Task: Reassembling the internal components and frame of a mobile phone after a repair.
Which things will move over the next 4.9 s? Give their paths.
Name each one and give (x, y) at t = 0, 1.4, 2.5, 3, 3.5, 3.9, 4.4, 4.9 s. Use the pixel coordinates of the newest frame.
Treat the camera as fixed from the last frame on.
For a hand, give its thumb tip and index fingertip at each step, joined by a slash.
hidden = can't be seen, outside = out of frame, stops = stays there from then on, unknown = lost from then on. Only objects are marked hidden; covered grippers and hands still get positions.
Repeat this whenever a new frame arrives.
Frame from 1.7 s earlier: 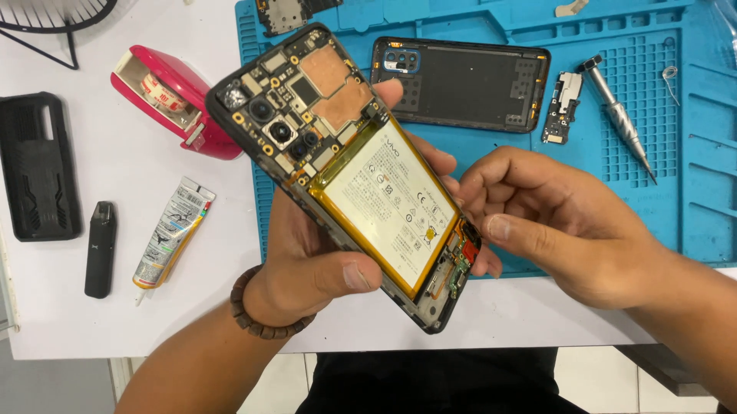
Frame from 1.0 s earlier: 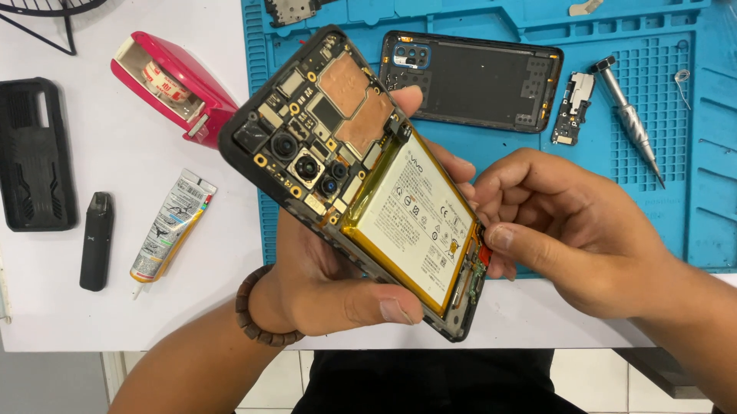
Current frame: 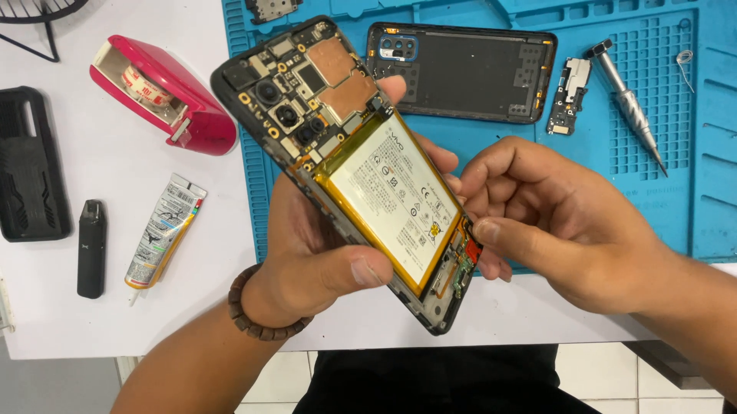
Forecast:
opened phone with exposed battery: (351, 175) (374, 187) (380, 190) (440, 215) (437, 220) (435, 223) (442, 231) (437, 226)
left hand: (379, 262)/(392, 90) (331, 197)/(413, 112) (349, 227)/(424, 104) (471, 330)/(481, 166) (440, 337)/(457, 128) (431, 341)/(449, 138) (434, 337)/(452, 134) (446, 346)/(466, 138)
right hand: (479, 222)/(462, 201) (495, 283)/(485, 232) (491, 281)/(492, 255) (469, 327)/(479, 160) (455, 323)/(477, 178) (455, 320)/(471, 179) (445, 320)/(469, 179) (444, 301)/(477, 186)

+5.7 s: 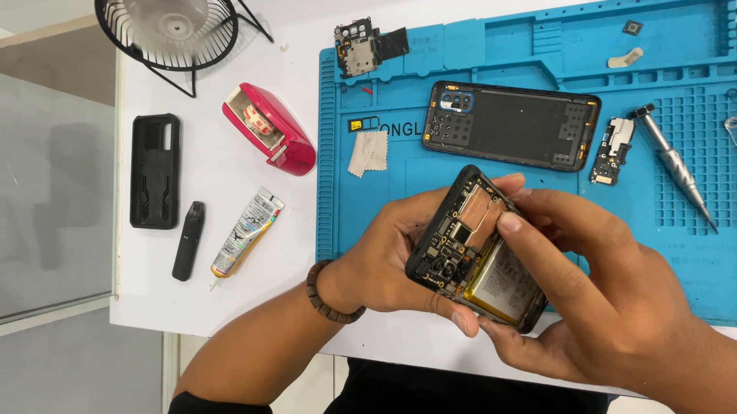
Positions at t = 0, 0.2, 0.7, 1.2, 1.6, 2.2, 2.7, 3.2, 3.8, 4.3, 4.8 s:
opened phone with exposed battery: (481, 251) (479, 251) (466, 227) (510, 196) (496, 194) (473, 217) (378, 176) (402, 176) (412, 181) (423, 180) (468, 210)
thin metal pry pick: (519, 224) (519, 224) (519, 224) (519, 224) (519, 224) (519, 224) (519, 224) (519, 224) (507, 232) (688, 80) (693, 98)
left hand: (468, 326)/(505, 206) (469, 327)/(507, 190) (466, 303)/(476, 158) (438, 224)/(442, 178) (437, 217)/(429, 147) (469, 288)/(455, 134) (374, 236)/(379, 88) (409, 221)/(380, 94) (415, 217)/(397, 103) (426, 220)/(402, 106) (471, 264)/(446, 155)
right hand: (488, 316)/(510, 222) (487, 316)/(509, 222) (488, 302)/(539, 184) (591, 249)/(487, 233) (566, 262)/(509, 201) (497, 297)/(543, 180) (607, 216)/(664, 96) (508, 272)/(520, 146) (515, 246)/(517, 231) (692, 80)/(710, 78) (497, 295)/(509, 165)

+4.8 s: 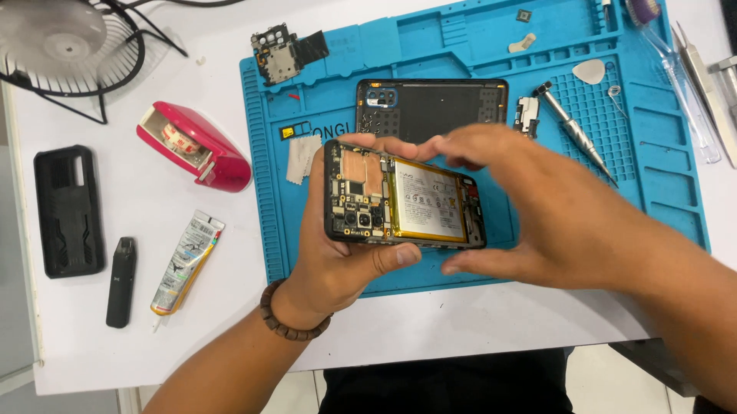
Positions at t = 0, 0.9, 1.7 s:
left hand: (413, 249)/(375, 147) (409, 241)/(416, 164) (405, 239)/(416, 173)
right hand: (448, 276)/(437, 150) (446, 247)/(441, 171) (532, 156)/(528, 81)

